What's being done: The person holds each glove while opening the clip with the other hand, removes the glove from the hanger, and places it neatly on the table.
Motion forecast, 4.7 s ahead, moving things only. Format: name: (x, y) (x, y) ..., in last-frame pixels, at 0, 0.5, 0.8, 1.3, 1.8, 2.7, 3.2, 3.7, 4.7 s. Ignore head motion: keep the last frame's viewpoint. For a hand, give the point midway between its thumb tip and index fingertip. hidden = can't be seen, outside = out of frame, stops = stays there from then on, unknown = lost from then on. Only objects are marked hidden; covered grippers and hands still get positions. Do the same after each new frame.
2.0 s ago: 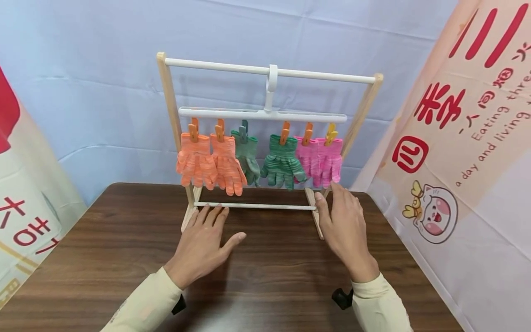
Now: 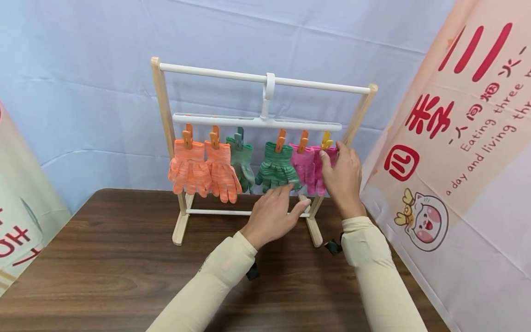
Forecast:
pink glove: (321, 171) (321, 171) (321, 171) (326, 180) (325, 180) (327, 185) (316, 192) (303, 203) (266, 219)
left hand: (306, 191) (313, 183) (319, 180) (327, 174) (320, 170) (321, 172) (318, 180) (306, 191) (269, 206)

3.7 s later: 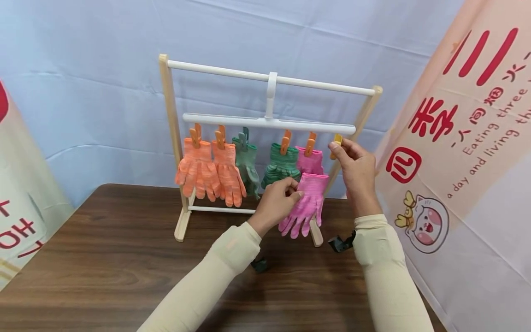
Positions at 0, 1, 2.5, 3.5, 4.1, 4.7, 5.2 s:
pink glove: (305, 204) (269, 219) (202, 241) (177, 260) (175, 266) (171, 270) (173, 272)
left hand: (308, 192) (272, 206) (213, 229) (190, 241) (186, 246) (182, 248) (204, 230)
right hand: (338, 142) (340, 147) (328, 158) (318, 145) (315, 140) stops

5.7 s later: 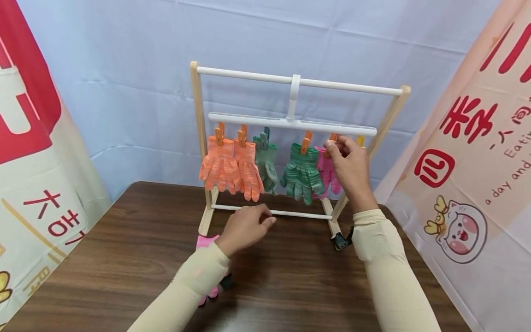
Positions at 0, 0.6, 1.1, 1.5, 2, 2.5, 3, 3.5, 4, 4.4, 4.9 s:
pink glove: (327, 172) (327, 172) (327, 172) (327, 176) (327, 179) (326, 182) (326, 186) (324, 189) (318, 195) (310, 202) (300, 211)
left hand: (281, 219) (332, 185) (333, 174) (325, 174) (322, 170) (324, 173) (325, 176) (323, 179) (318, 183) (313, 191) (303, 200)

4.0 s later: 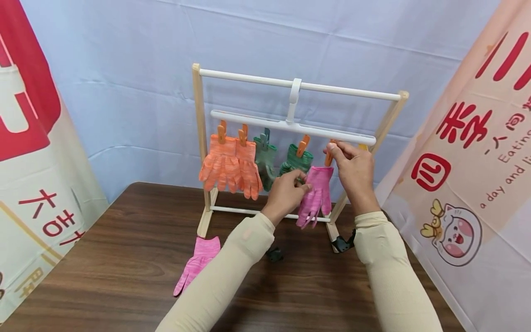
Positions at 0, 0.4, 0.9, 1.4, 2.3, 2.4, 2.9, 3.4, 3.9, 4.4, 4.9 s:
pink glove: (316, 196) (308, 202) (298, 211) (286, 229) (262, 247) (260, 248) (250, 257) (246, 262) (243, 263) (241, 267) (241, 267)
orange clip: (330, 153) (331, 153) (330, 153) (330, 153) (330, 154) (330, 154) (330, 153) (329, 151) (329, 149) (332, 141) (332, 141)
left hand: (316, 184) (311, 191) (301, 200) (288, 217) (265, 232) (262, 233) (251, 236) (243, 245) (237, 248) (245, 223) (271, 195)
right hand: (335, 142) (336, 142) (335, 143) (335, 143) (335, 142) (335, 143) (334, 142) (332, 143) (332, 143) (330, 150) (330, 153)

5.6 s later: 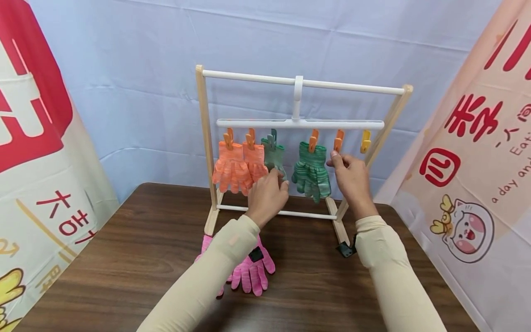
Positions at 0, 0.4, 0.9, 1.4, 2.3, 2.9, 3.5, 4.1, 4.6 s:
green striped glove: (311, 171) (311, 171) (311, 171) (311, 171) (310, 173) (307, 174) (307, 177) (304, 180) (291, 188)
left hand: (292, 179) (295, 170) (298, 166) (302, 162) (304, 155) (304, 160) (305, 163) (302, 166) (292, 175)
right hand: (336, 155) (336, 151) (328, 144) (321, 143) (320, 143) (319, 135) stops

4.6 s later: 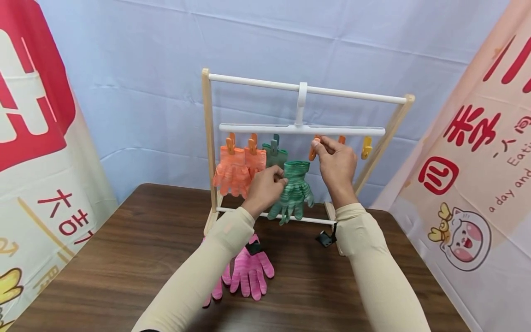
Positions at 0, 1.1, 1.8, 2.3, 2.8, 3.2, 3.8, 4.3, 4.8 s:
green striped glove: (292, 192) (224, 214) (193, 215) (190, 216) (190, 220) (190, 223) (190, 224) (190, 224) (194, 229)
left hand: (293, 179) (225, 198) (194, 199) (192, 198) (193, 202) (191, 204) (190, 207) stops
right hand: (321, 139) (321, 138) (320, 139) (320, 140) (320, 142) (319, 143) (318, 145) (320, 146) (322, 150)

